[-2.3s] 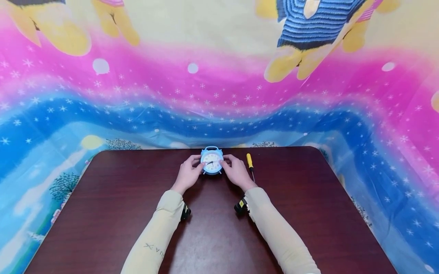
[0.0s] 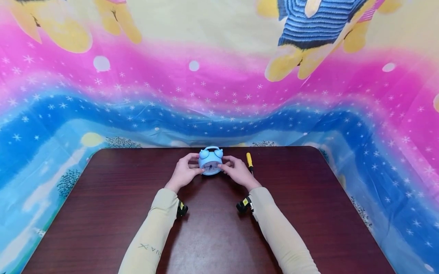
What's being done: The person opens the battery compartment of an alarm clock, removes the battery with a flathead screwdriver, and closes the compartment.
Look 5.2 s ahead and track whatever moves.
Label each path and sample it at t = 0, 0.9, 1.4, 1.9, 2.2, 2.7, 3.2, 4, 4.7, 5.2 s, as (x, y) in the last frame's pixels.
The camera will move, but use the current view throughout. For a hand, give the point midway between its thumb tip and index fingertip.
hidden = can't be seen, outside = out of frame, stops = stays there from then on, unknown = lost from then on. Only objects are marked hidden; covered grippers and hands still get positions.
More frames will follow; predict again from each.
light blue alarm clock: (211, 161) (210, 160) (212, 160) (213, 162) (213, 164) (212, 166) (211, 170) (211, 174) stops
white battery cover: hidden hidden hidden hidden (213, 156) (212, 157) (211, 161) (211, 165) stops

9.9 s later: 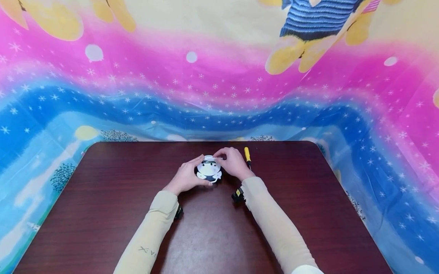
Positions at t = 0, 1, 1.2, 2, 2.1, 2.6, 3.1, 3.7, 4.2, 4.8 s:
white battery cover: (210, 158) (227, 150) (232, 148) (248, 145) (249, 145) (255, 147) (260, 153) (262, 161) stops
right hand: (216, 159) (231, 151) (236, 148) (254, 145) (255, 145) (261, 147) (267, 151) (269, 159) (271, 162) (272, 162)

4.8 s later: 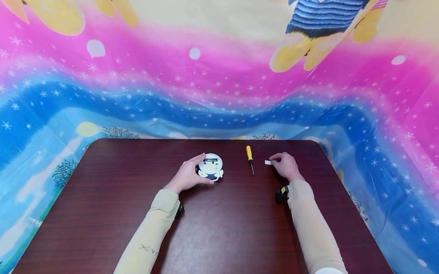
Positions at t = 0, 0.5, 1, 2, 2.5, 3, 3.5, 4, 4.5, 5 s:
yellow-handled screwdriver: (250, 158) (250, 158) (250, 158) (250, 158) (250, 158) (251, 157) (251, 155) (251, 150) stops
right hand: (274, 161) (271, 157) (266, 154) (253, 149) (252, 151) (251, 154) (252, 151) (253, 146) stops

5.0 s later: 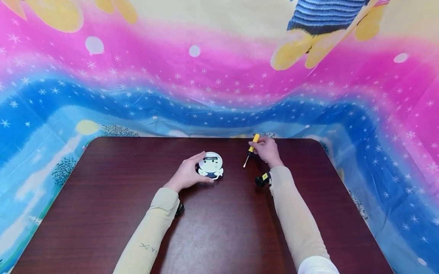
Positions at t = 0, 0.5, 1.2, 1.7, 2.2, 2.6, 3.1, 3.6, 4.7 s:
yellow-handled screwdriver: (252, 147) (250, 146) (247, 145) (245, 145) (242, 145) (239, 145) (233, 147) (230, 145) (229, 146)
right hand: (255, 142) (253, 142) (249, 141) (248, 140) (246, 140) (242, 141) (236, 142) (232, 142) (229, 143)

